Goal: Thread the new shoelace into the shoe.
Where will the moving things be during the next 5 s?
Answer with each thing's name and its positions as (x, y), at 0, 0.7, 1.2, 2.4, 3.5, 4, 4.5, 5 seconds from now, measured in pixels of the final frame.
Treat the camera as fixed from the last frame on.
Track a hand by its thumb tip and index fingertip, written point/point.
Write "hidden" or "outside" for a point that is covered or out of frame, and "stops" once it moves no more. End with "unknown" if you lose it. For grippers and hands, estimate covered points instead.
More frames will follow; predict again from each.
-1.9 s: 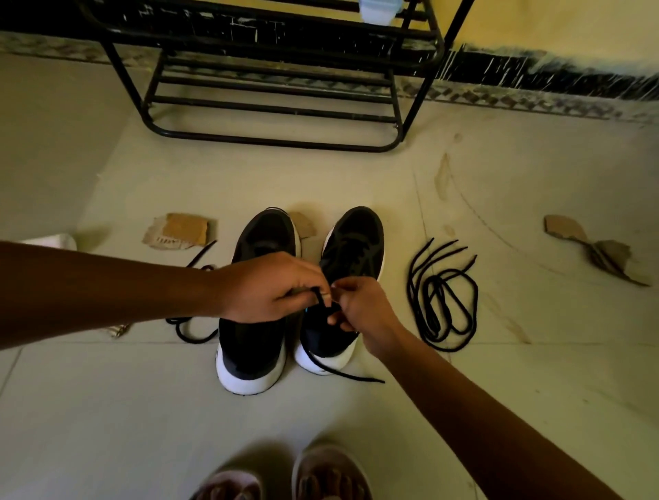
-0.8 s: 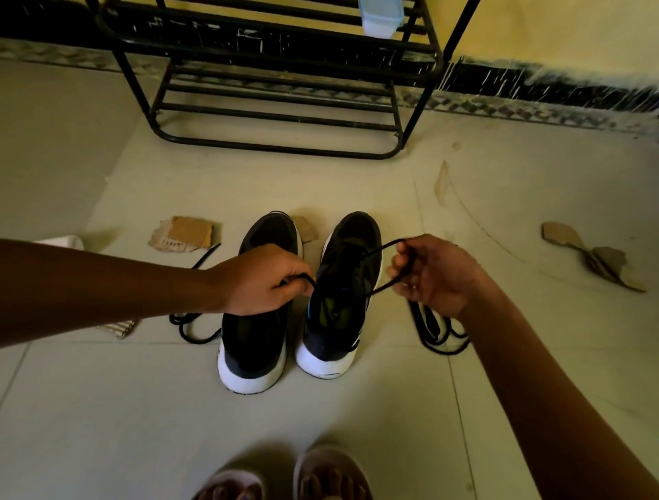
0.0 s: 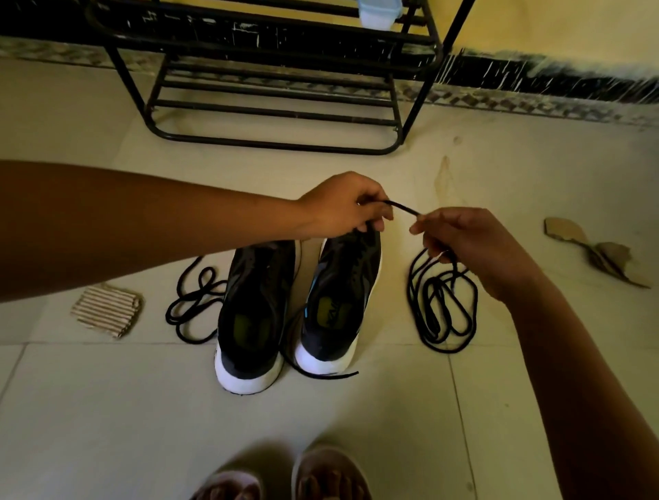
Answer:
black shoelace: (381, 211) (371, 239) (372, 255) (364, 264) (347, 264) (293, 291) (299, 324) (308, 236)
left hand: (390, 208)/(394, 216) (347, 276)/(348, 247) (355, 281)/(352, 260) (353, 272)/(352, 262) (322, 222)/(330, 229) (222, 314)/(213, 317) (278, 356)/(271, 365) (291, 149)/(298, 166)
right hand: (418, 216)/(407, 231) (376, 264)/(378, 257) (364, 273)/(374, 264) (368, 269)/(387, 260) (356, 298)/(370, 283) (354, 294)/(369, 280) stops

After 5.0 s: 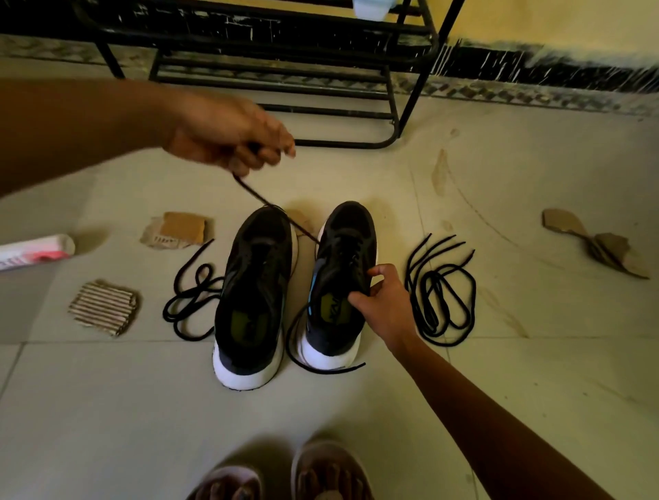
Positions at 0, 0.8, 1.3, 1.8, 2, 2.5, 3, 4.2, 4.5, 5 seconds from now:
black shoelace: (304, 231) (328, 257) (331, 262) stops
left hand: (284, 143)/(292, 160) (322, 251)/(326, 252) (322, 257)/(327, 258) (326, 260)/(332, 262) (329, 263)/(332, 265) (330, 257)/(333, 261) (329, 256)/(331, 259) (329, 259)/(331, 264) (330, 259)/(332, 263) (327, 254)/(329, 258)
right hand: (349, 290)/(367, 270) (324, 268)/(333, 273) (326, 274)/(336, 273) stops

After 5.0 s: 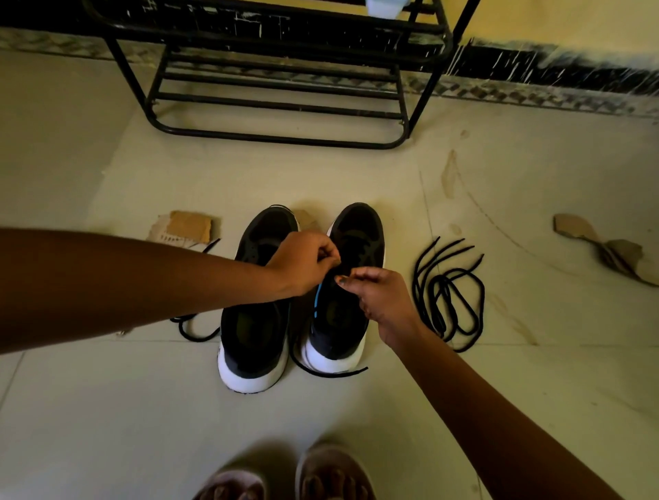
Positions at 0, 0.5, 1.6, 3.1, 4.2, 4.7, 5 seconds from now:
black shoelace: (338, 268) (332, 271) (339, 269) (346, 271) (345, 268) (392, 261) (395, 270)
left hand: (335, 257)/(337, 261) (326, 268)/(329, 271) (337, 261)/(340, 262) (346, 263)/(342, 263) (334, 286)/(298, 298) (329, 279)/(311, 301) (336, 278)/(320, 303)
right hand: (335, 279)/(341, 276) (336, 277)/(341, 278) (337, 279)/(342, 278) (350, 277)/(343, 275) (357, 274)/(353, 277) (466, 253)/(468, 255) (498, 253)/(504, 252)

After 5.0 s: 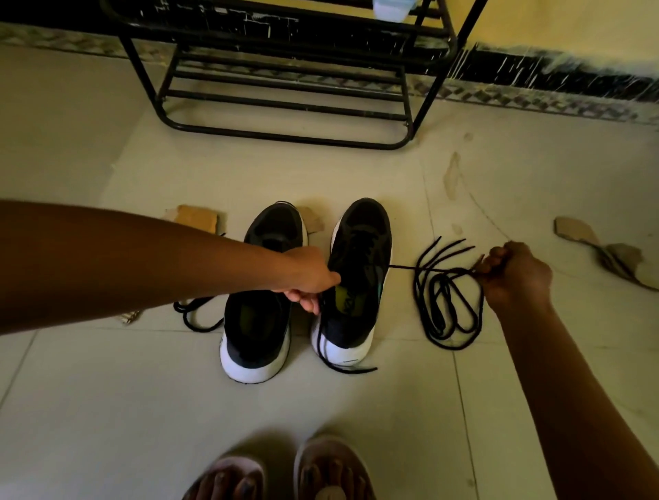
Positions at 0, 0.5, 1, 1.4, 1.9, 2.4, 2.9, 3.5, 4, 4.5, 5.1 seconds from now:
black shoelace: (396, 267) (388, 257) (346, 267) (364, 249) (412, 201) (394, 201) (382, 249) (384, 249) (378, 258) (378, 261) (373, 263)
left hand: (338, 272)/(322, 296) (380, 268)/(372, 262) (350, 225)/(358, 254) (337, 246)/(335, 267) (408, 216)/(425, 201) (381, 186)/(389, 179) (362, 271)/(361, 261) (369, 276)/(364, 262) (366, 270)/(363, 259) stops
right hand: (498, 252)/(503, 250) (400, 243)/(395, 250) (320, 289)/(337, 294) (418, 216)/(414, 209) (441, 160)/(447, 153) (390, 267)/(392, 281) (384, 261)/(374, 258) (384, 262)/(389, 254) (375, 266)/(389, 260) (374, 269)/(381, 266) (368, 277)/(388, 262)

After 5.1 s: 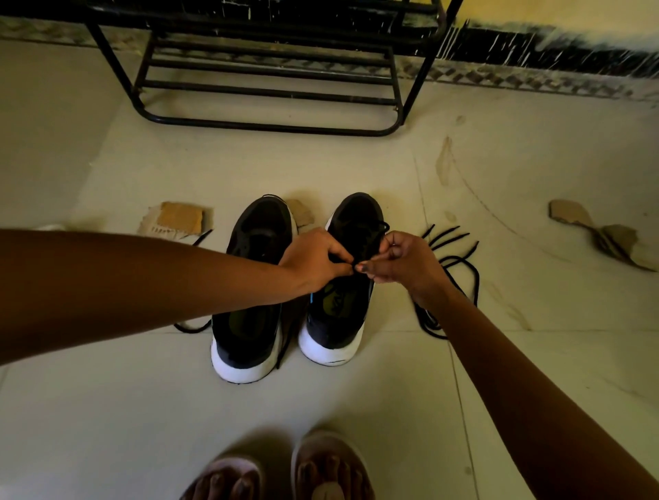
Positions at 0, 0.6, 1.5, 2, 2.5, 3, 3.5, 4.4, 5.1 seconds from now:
black shoelace: (364, 256) (365, 258) (357, 259) (328, 317) (332, 349) (347, 277) (363, 257) (358, 226) (355, 229)
left hand: (355, 266)/(355, 253) (358, 265)/(356, 255) (350, 251)/(348, 252) (331, 327)/(325, 339) (318, 380)/(320, 386) (364, 260)/(366, 268) (337, 294)/(316, 280) (350, 179)/(345, 205) (340, 217)/(362, 214)
right hand: (360, 270)/(380, 254) (364, 264)/(369, 269) (348, 289)/(365, 268) (359, 276)/(369, 267) (362, 280)/(372, 273) (341, 278)/(332, 266) (370, 238)/(367, 248) (358, 245)/(353, 237) (372, 222)/(360, 235)

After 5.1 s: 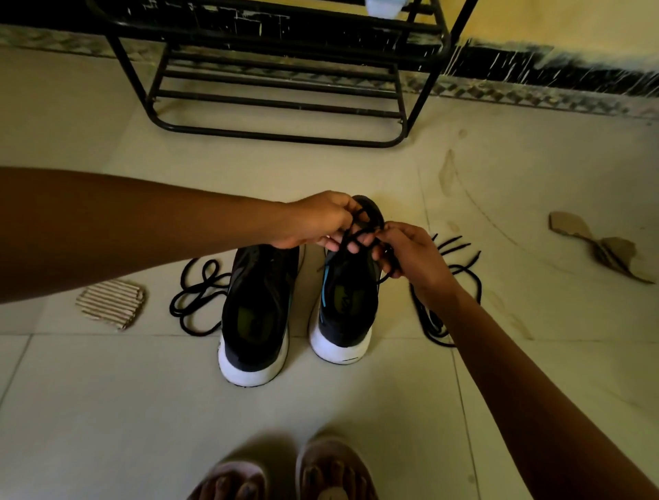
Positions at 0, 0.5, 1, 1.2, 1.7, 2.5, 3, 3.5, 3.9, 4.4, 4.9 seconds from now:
black shoelace: (362, 237) (373, 235) (374, 230) (374, 231) (371, 223) (351, 235) (364, 256) (357, 248) (367, 245) (372, 246) (364, 249)
left hand: (348, 225)/(370, 223) (369, 239)/(377, 224) (373, 232)/(384, 237) (372, 236)/(384, 236) (361, 230)/(364, 222) (319, 225)/(328, 218) (350, 242)/(355, 242) (361, 200)/(363, 221) (364, 222)/(379, 245) (376, 255)/(367, 258) (342, 244)/(350, 227)
right hand: (379, 230)/(368, 243) (375, 232)/(371, 235) (383, 234)/(382, 231) (385, 234)/(383, 226) (382, 228)/(382, 215) (407, 258)/(423, 255) (369, 275)/(377, 263) (369, 270)/(375, 263) (382, 240)/(388, 235) (379, 245)/(382, 237) (381, 254)/(387, 247)

